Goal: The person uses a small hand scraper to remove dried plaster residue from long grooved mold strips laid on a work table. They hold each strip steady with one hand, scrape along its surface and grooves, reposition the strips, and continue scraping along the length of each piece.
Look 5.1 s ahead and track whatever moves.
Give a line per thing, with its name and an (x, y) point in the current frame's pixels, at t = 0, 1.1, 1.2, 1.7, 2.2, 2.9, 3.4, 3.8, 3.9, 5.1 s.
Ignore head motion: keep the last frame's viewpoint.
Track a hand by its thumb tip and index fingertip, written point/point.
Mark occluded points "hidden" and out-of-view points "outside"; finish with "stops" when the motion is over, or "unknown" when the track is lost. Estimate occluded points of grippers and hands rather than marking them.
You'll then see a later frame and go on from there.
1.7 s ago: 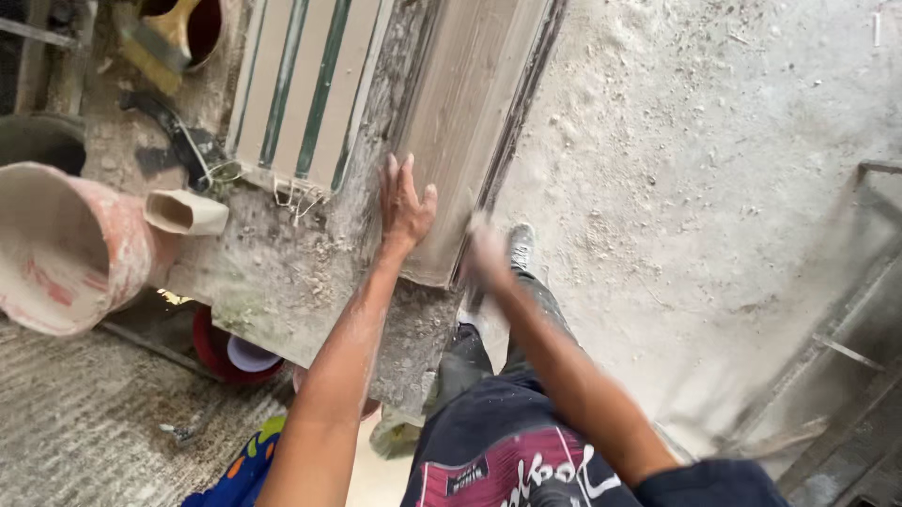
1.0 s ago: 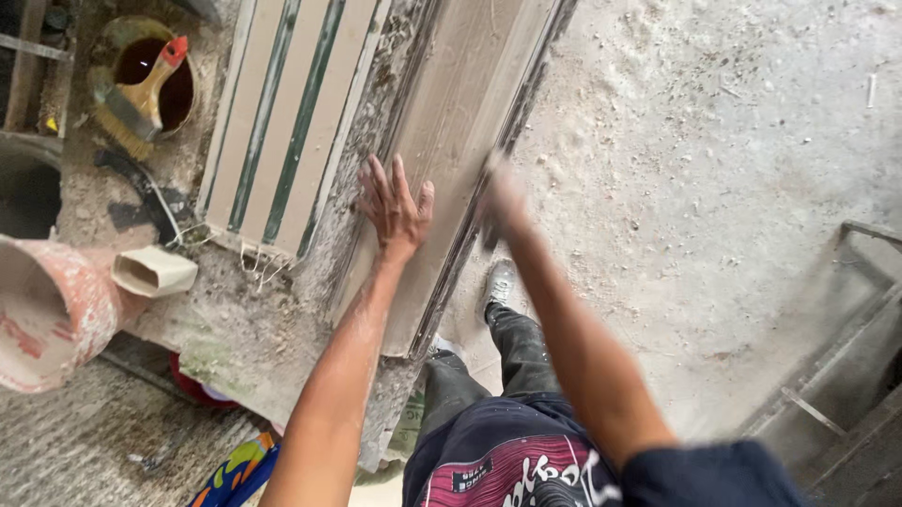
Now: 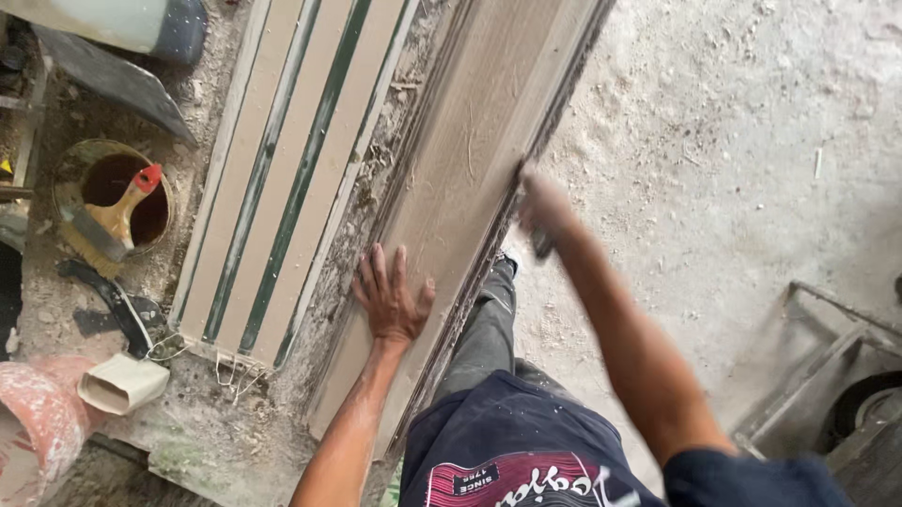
small hand scraper with dark handle: (534, 223) (565, 104) (606, 22) (586, 65) (594, 70) outside outside outside outside outside
left hand: (429, 284)/(399, 249) (423, 282)/(389, 249) (430, 259)/(396, 227) (517, 20)/outside outside outside outside outside outside outside
right hand: (524, 167)/(515, 184) (580, 31)/(562, 49) outside outside/(576, 19) (587, 4)/outside outside outside outside outside outside

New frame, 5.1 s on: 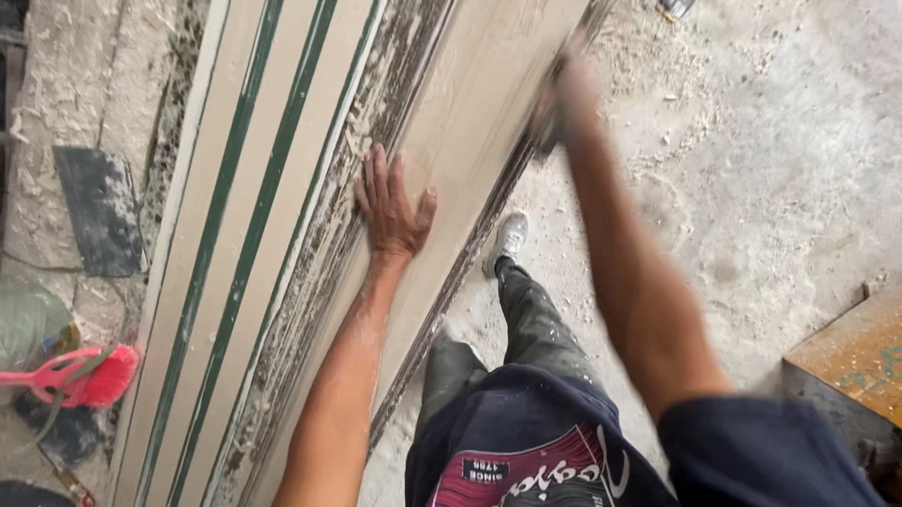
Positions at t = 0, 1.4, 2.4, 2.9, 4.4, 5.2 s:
small hand scraper with dark handle: (552, 115) (586, 39) outside outside outside outside
left hand: (435, 190)/(397, 152) (527, 6)/outside outside (471, 40)/(413, 57) (441, 142)/(376, 218) (446, 137)/(369, 217)
right hand: (567, 43)/(531, 80) outside outside outside outside outside

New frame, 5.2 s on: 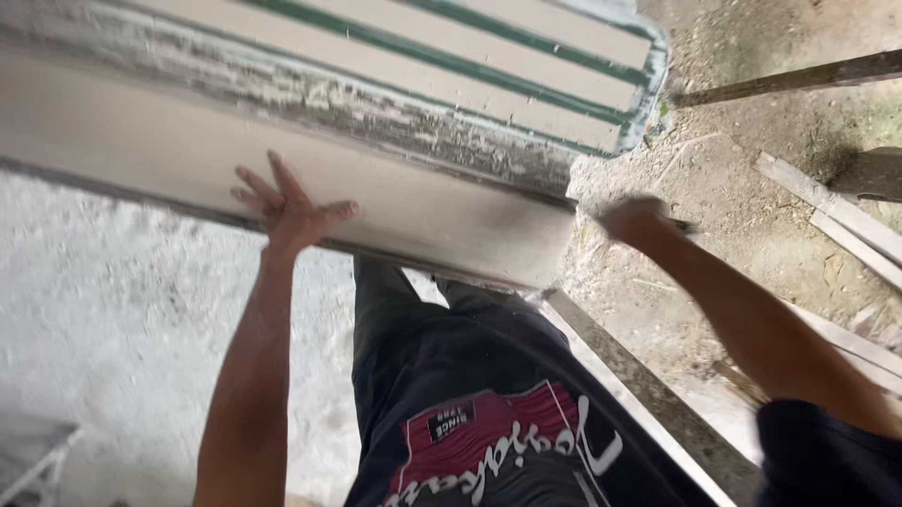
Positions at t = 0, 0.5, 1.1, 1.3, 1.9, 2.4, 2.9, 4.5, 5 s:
small hand scraper with dark handle: (641, 221) (527, 248) (535, 236) (423, 206) (532, 255) (558, 239) (346, 145) (97, 49) (401, 141)
left hand: (360, 211)/(264, 153) (354, 241)/(283, 184) (333, 230)/(308, 221) (336, 231)/(324, 226) (339, 234)/(284, 200) (330, 212)/(247, 179) (323, 192)/(226, 186) (64, 80)/outside (83, 79)/(10, 95)
right hand: (597, 225)/(606, 228) (546, 225)/(527, 228) (565, 236)/(562, 225) (505, 222)/(513, 220) (563, 240)/(557, 230) (549, 244)/(544, 234) (336, 151)/(347, 155) (65, 60)/(51, 46) (330, 126)/(361, 125)

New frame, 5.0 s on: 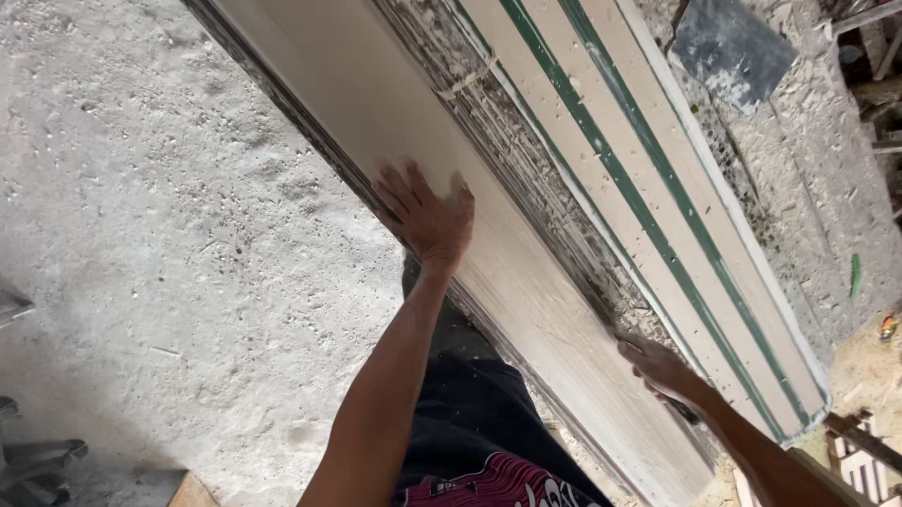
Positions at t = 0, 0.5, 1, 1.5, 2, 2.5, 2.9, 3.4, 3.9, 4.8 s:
small hand scraper with dark handle: (662, 387) (372, 7) (557, 267) outside (461, 136) outside outside outside outside outside
left hand: (463, 183)/(404, 160) (470, 203)/(418, 163) outside outside outside outside outside outside outside outside
right hand: (609, 332)/(604, 321) outside (511, 209)/(516, 207) outside (413, 82)/(435, 97) outside outside outside outside outside

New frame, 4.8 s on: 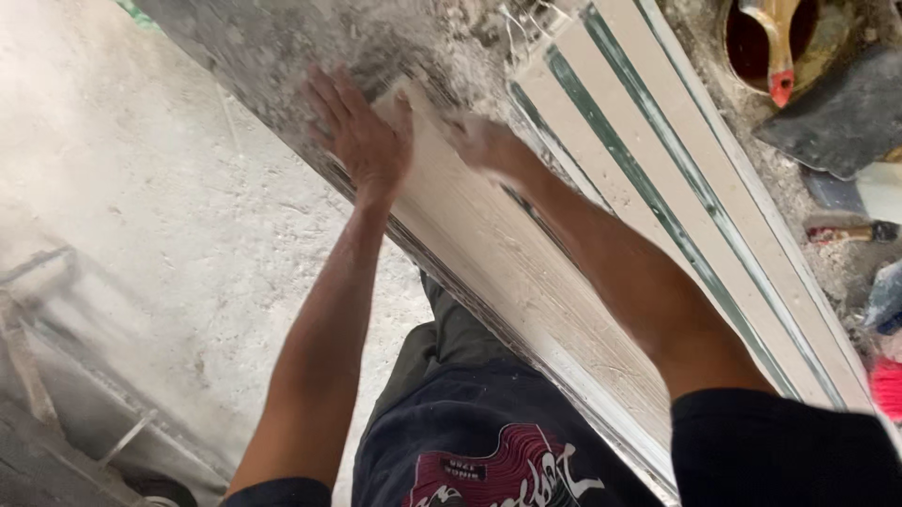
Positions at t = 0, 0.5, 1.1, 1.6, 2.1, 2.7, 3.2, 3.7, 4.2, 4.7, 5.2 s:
small hand scraper with dark handle: (500, 176) (585, 270) (496, 166) (515, 192) (580, 287) (183, 17) (381, 267) (416, 174) (600, 358) (595, 347) (666, 427)
left hand: (403, 93)/(336, 64) (400, 104)/(355, 76) (426, 136)/(380, 70) (417, 158)/(383, 94) (428, 155)/(421, 128) outside (216, 4)/outside (346, 95)/(355, 77) (420, 276)/(453, 226) (439, 287)/(472, 230) (573, 414)/(616, 380)
right hand: (457, 136)/(459, 131) (530, 224)/(528, 211) (448, 126)/(455, 116) (495, 179)/(490, 157) (564, 269)/(567, 240) (195, 19)/(191, 5) (405, 220)/(412, 214) (460, 182)/(462, 197) (630, 356)/(619, 350) (622, 356)/(608, 349) (694, 424)/(687, 420)

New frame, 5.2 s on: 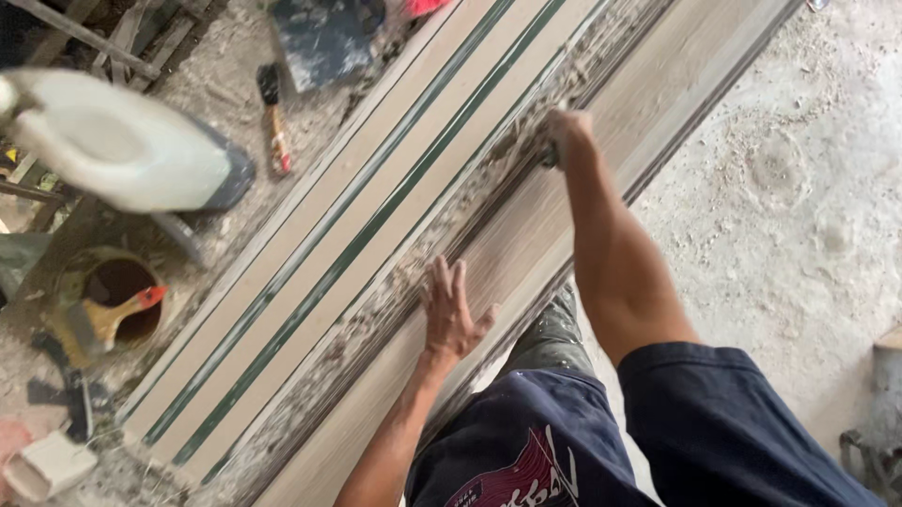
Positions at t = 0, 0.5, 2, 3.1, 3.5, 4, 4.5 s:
small hand scraper with dark handle: (558, 138) outside outside outside outside outside outside
left hand: (498, 305)/(457, 258) (560, 224)/(525, 186) outside (652, 61)/(655, 68) (710, 123)/(706, 132) (779, 119)/(768, 139) (761, 112)/(763, 113)
right hand: (549, 104)/(544, 116) outside outside outside outside outside outside

